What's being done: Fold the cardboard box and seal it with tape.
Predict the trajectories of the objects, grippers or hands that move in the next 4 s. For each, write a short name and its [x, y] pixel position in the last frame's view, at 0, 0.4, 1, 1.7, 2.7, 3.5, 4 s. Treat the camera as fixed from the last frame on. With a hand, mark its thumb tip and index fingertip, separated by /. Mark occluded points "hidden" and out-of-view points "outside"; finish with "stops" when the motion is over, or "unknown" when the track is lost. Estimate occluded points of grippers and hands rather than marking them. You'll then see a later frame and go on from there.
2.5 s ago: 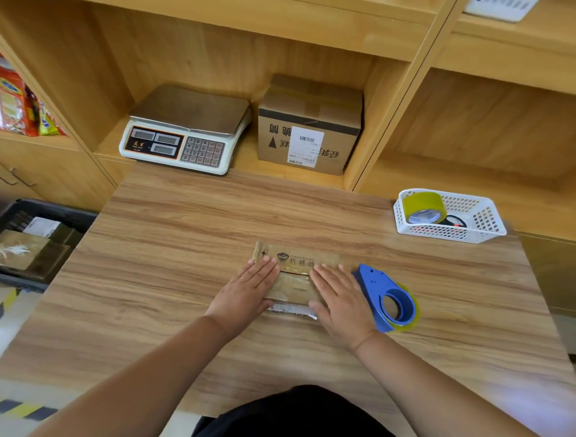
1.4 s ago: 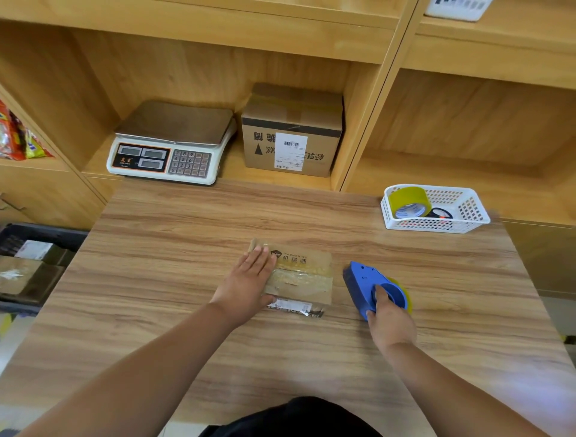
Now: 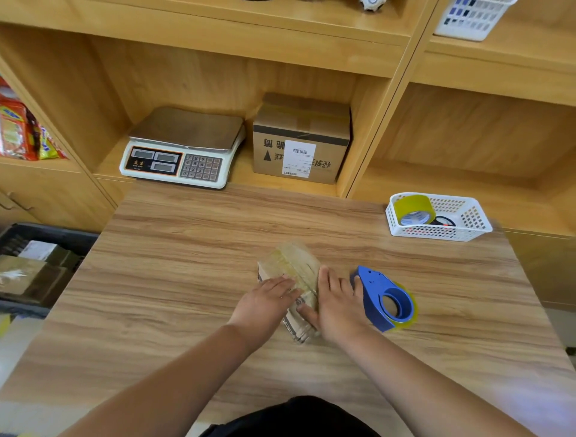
small brown cardboard box: [293, 284] [295, 284] [305, 288] [303, 282] [296, 295] stops
blue tape dispenser with tape roll: [385, 299] [385, 299] [388, 292] [386, 288] [352, 276] [325, 281] [329, 269]
left hand: [273, 339]/[294, 308] [276, 338]/[292, 309] [284, 315]/[299, 292] [292, 320]/[307, 288] [317, 254]/[321, 255] [288, 251]/[286, 262] [270, 240]/[270, 250]
right hand: [296, 299]/[324, 261] [292, 314]/[316, 264] [344, 297]/[359, 278] [390, 302]/[396, 290] [377, 295]/[368, 282] [333, 309]/[342, 258] [343, 298]/[339, 248]

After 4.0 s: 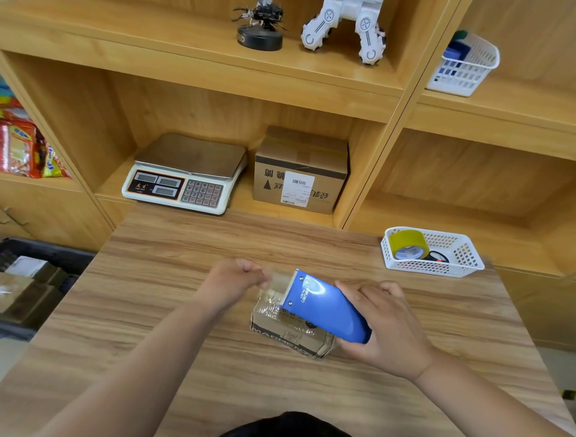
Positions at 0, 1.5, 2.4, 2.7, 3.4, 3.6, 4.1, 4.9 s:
small brown cardboard box: [290, 323] [290, 323] [293, 325] [293, 324] [299, 316] [302, 315] [303, 316] [309, 318]
blue tape dispenser with tape roll: [326, 307] [311, 294] [312, 294] [317, 294] [382, 304] [400, 314] [402, 319] [388, 323]
left hand: [268, 273]/[267, 284] [252, 288]/[254, 294] [276, 314]/[290, 259] [284, 329]/[292, 263] [285, 329]/[294, 265] [287, 329]/[296, 266] [288, 330]/[297, 267] [320, 343]/[333, 278]
right hand: [339, 336]/[335, 285] [326, 315]/[308, 272] [325, 312]/[307, 270] [323, 309]/[311, 265] [383, 325]/[363, 276] [415, 338]/[388, 288] [412, 348]/[395, 297] [395, 353]/[384, 302]

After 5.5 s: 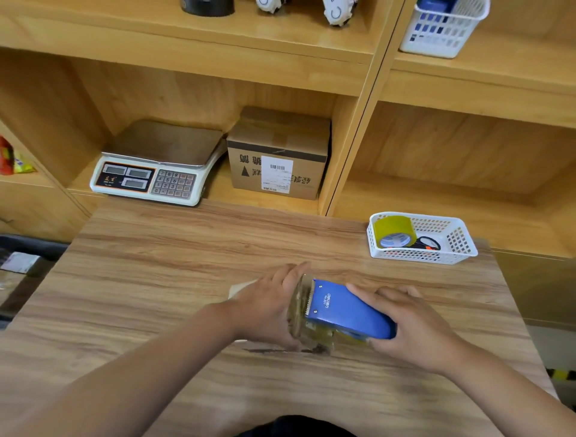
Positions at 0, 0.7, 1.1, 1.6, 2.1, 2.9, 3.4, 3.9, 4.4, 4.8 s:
small brown cardboard box: [295, 320] [213, 347] [208, 343] [208, 330] [221, 331] [224, 320] stops
blue tape dispenser with tape roll: [349, 313] [234, 309] [218, 304] [270, 308] [339, 318] [335, 315] [329, 319] [331, 321] [326, 319] [313, 317]
left hand: [305, 343]/[308, 255] [223, 340]/[229, 276] [200, 336]/[208, 280] [206, 335]/[213, 272] [210, 333]/[219, 278] [275, 343]/[250, 281] [262, 342]/[240, 286] [261, 339]/[242, 286] [257, 335]/[243, 290] [258, 333]/[245, 288]
right hand: [364, 339]/[347, 280] [236, 334]/[219, 277] [224, 324]/[201, 270] [276, 330]/[249, 277] [349, 344]/[326, 298] [345, 338]/[324, 291] [341, 342]/[331, 300] [343, 350]/[321, 300] [341, 350]/[316, 293] [333, 343]/[307, 298]

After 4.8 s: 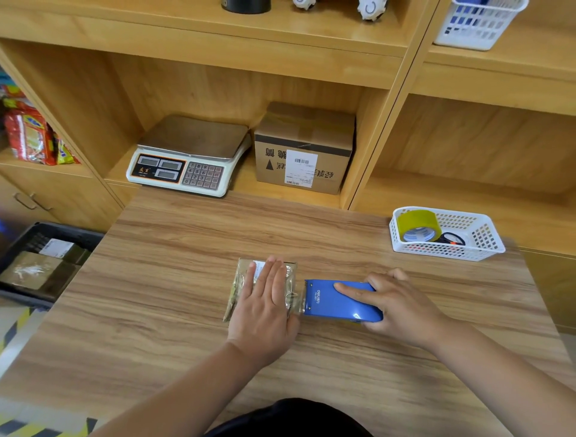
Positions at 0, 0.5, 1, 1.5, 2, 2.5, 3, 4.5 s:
small brown cardboard box: [264, 291] [267, 295] [247, 291] [222, 307] [241, 320] [250, 311] [238, 309] [248, 317]
blue tape dispenser with tape roll: [342, 301] [361, 298] [335, 287] [240, 280] [227, 283] [207, 255] [197, 250] [218, 270]
left hand: [290, 312]/[277, 270] [300, 321]/[277, 272] [264, 305]/[249, 261] [197, 310]/[190, 264] [214, 319]/[213, 277] [218, 296]/[215, 277] [205, 305]/[190, 298] [211, 324]/[215, 301]
right hand: [361, 326]/[337, 283] [371, 318]/[350, 273] [347, 307]/[333, 262] [255, 300]/[234, 253] [240, 293]/[217, 254] [212, 258]/[192, 228] [200, 248]/[182, 225] [223, 273]/[209, 238]

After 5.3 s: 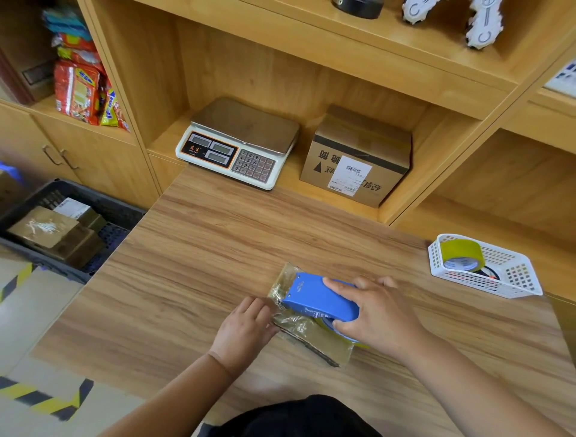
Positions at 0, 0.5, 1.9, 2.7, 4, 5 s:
small brown cardboard box: [310, 326] [307, 327] [318, 318] [334, 327] [320, 311] [359, 326]
blue tape dispenser with tape roll: [320, 301] [319, 301] [420, 349] [431, 357] [408, 362] [424, 320]
left hand: [279, 325]/[274, 307] [292, 269]/[296, 251] [296, 269]/[305, 263] [320, 346]/[333, 274] [355, 370]/[378, 302] [365, 354]/[364, 272]
right hand: [326, 310]/[320, 266] [324, 311]/[317, 268] [428, 378]/[417, 325] [434, 381]/[437, 330] [419, 394]/[405, 347] [430, 339]/[426, 292]

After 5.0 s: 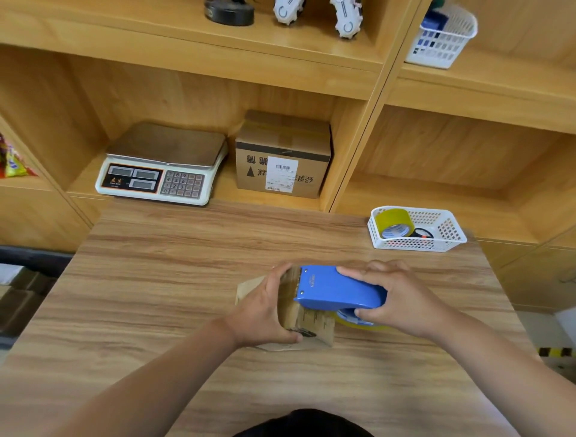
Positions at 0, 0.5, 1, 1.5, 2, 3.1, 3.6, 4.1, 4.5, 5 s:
small brown cardboard box: [292, 314] [258, 324] [245, 325] [250, 310] [252, 310] [259, 307] [255, 305] [216, 314] [197, 316] [239, 327]
blue tape dispenser with tape roll: [340, 292] [279, 289] [269, 293] [338, 299] [371, 308] [351, 314] [367, 312] [276, 292] [243, 286] [263, 296]
left hand: [301, 339]/[290, 262] [258, 320]/[252, 259] [238, 324]/[243, 275] [234, 321]/[239, 275] [237, 321]/[244, 274] [298, 329]/[298, 273] [289, 325]/[296, 276] [203, 319]/[214, 263] [182, 315]/[188, 259] [209, 318]/[220, 267]
right hand: [351, 307]/[335, 266] [289, 300]/[269, 260] [281, 311]/[257, 265] [352, 318]/[328, 278] [390, 336]/[375, 286] [357, 330]/[341, 288] [385, 338]/[372, 292] [287, 313]/[271, 269] [255, 302]/[237, 259] [274, 312]/[258, 270]

